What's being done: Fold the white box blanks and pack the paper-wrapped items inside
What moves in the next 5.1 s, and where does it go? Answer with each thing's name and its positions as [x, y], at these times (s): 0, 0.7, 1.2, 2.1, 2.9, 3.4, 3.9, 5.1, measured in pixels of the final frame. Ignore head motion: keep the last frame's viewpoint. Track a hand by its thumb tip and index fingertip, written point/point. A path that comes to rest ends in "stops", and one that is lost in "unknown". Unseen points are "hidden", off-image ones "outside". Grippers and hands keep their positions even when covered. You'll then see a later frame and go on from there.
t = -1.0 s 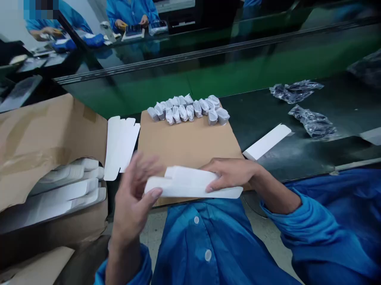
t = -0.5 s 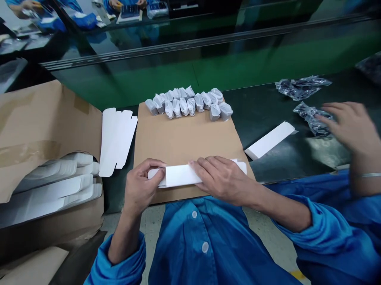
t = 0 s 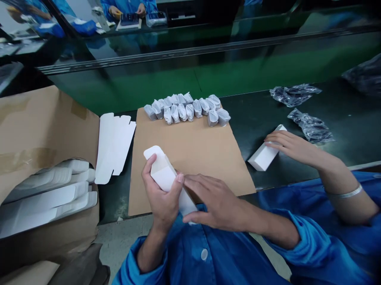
white cardboard box: [170, 182] [186, 196] [183, 194] [184, 193] [176, 179] [164, 170] [164, 176] [216, 155]
paper-wrapped item: [213, 117] [213, 117] [213, 117] [213, 117] [206, 143] [207, 149] [207, 148] hidden
left hand: [185, 173]/[158, 157] [192, 181]/[178, 164] [190, 179]/[174, 166] [189, 183]/[172, 152] [174, 189]/[189, 173] [178, 176]/[175, 156] [180, 180]/[193, 182] [160, 163]/[153, 143]
right hand: [181, 204]/[178, 176] [179, 164]/[182, 162] [178, 168]/[175, 166] [183, 180]/[167, 175] [209, 137]/[206, 137] [211, 148]/[200, 151] [215, 152]/[207, 143] [236, 137]/[232, 124]

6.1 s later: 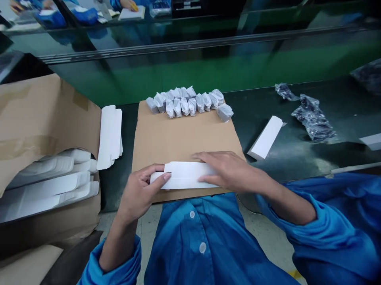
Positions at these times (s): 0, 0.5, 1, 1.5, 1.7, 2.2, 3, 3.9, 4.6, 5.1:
white cardboard box: [188, 175] [193, 173] [199, 139] [182, 185] [180, 187] [187, 188] [188, 187] [171, 171] [163, 164] [163, 168]
paper-wrapped item: [225, 112] [225, 112] [225, 112] [225, 112] [225, 112] [225, 112] [225, 112] [224, 110] [213, 144] [202, 163]
left hand: [167, 171]/[166, 171] [169, 175]/[173, 168] [152, 178]/[141, 150] [188, 176]/[175, 156] [189, 177]/[180, 159] [193, 176]/[183, 161] [196, 182]/[176, 150] [157, 149]/[140, 138] [183, 169]/[176, 149] [180, 171]/[191, 173]
right hand: [199, 178]/[192, 161] [200, 180]/[190, 161] [203, 156]/[210, 138] [183, 178]/[175, 165] [200, 153]/[195, 147] [184, 167]/[185, 160] [189, 167]/[187, 167] [225, 114]/[226, 102] [220, 145]/[214, 138] [206, 165]/[197, 158]

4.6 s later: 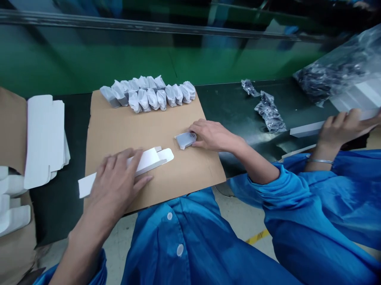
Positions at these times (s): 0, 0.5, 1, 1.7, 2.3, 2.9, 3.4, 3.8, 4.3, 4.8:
white cardboard box: [125, 170] [125, 176] [117, 177] [139, 174] [157, 167] [236, 128] stops
white cardboard box: hidden hidden hidden hidden [40, 124] [124, 131] [153, 176] [162, 174] [132, 182] [144, 192]
paper-wrapped item: [186, 140] [175, 162] [154, 161] hidden hidden hidden hidden hidden hidden hidden
left hand: [153, 172]/[144, 149] [149, 175]/[164, 175] [144, 174]/[156, 170] [162, 174]/[153, 156] [67, 146]/[66, 149] [121, 170]/[111, 152] [125, 175]/[131, 170] [124, 171]/[126, 171] [145, 168]/[112, 151] [155, 179]/[143, 165]
right hand: [193, 141]/[187, 134] [179, 165]/[169, 158] [165, 164]/[151, 148] [181, 149]/[178, 129] [165, 160]/[158, 162] [200, 151]/[198, 125] [165, 182]/[154, 159] [167, 175]/[153, 162] [144, 204]/[136, 166] [158, 126]/[157, 141]

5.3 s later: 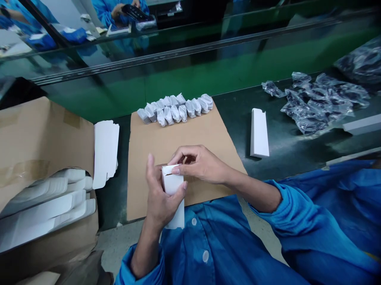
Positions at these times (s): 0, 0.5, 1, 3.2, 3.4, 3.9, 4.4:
white cardboard box: [174, 196] [177, 196] [166, 187] [172, 188] [174, 173] [177, 177] [174, 177]
paper-wrapped item: hidden hidden [190, 109] [202, 156] [209, 151] [219, 158] [203, 169]
left hand: [185, 181]/[152, 156] [180, 181]/[169, 161] [153, 161]/[137, 147] [172, 191]/[171, 171] [179, 178]/[174, 160] [188, 180]/[207, 171] [186, 184]/[200, 183]
right hand: [169, 173]/[171, 169] [175, 180]/[166, 177] [191, 116]/[188, 102] [202, 159]/[201, 153] [213, 157]/[209, 146] [221, 165]/[218, 152] [212, 170]/[202, 161]

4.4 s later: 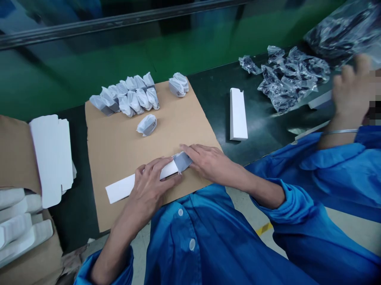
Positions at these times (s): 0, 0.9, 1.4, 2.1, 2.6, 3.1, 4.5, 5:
white cardboard box: [146, 179] [140, 186] [185, 149] [238, 108] stops
white cardboard box: hidden hidden hidden [87, 157] [151, 187] [160, 183] [150, 204] [152, 208]
left hand: [165, 180]/[181, 177] [163, 183]/[170, 165] [160, 179]/[152, 157] [90, 205]/[79, 189] [106, 194]/[116, 182] [120, 190]/[124, 186] [165, 188]/[135, 167] [167, 188]/[130, 158]
right hand: [192, 161]/[181, 153] [184, 171]/[173, 157] [200, 139]/[194, 122] [114, 189]/[118, 166] [172, 188]/[160, 165] [169, 182]/[154, 171] [135, 182]/[138, 173] [145, 178]/[140, 178]

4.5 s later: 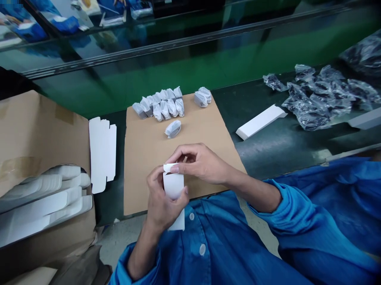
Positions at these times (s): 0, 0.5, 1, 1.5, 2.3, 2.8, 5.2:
white cardboard box: [174, 195] [174, 199] [171, 193] [164, 173] [158, 188] [154, 190] hidden
paper-wrapped item: [173, 129] [173, 129] [173, 129] [192, 141] [192, 171] [186, 168] hidden
left hand: [185, 185]/[165, 163] [186, 187]/[161, 155] [167, 171]/[147, 156] [175, 185]/[185, 170] [175, 186]/[192, 183] [170, 183]/[183, 174] [97, 166]/[97, 163]
right hand: [168, 172]/[168, 167] [174, 171]/[169, 171] [167, 168]/[154, 155] [194, 145]/[192, 136] [200, 168]/[189, 164] [193, 173]/[183, 152] unknown

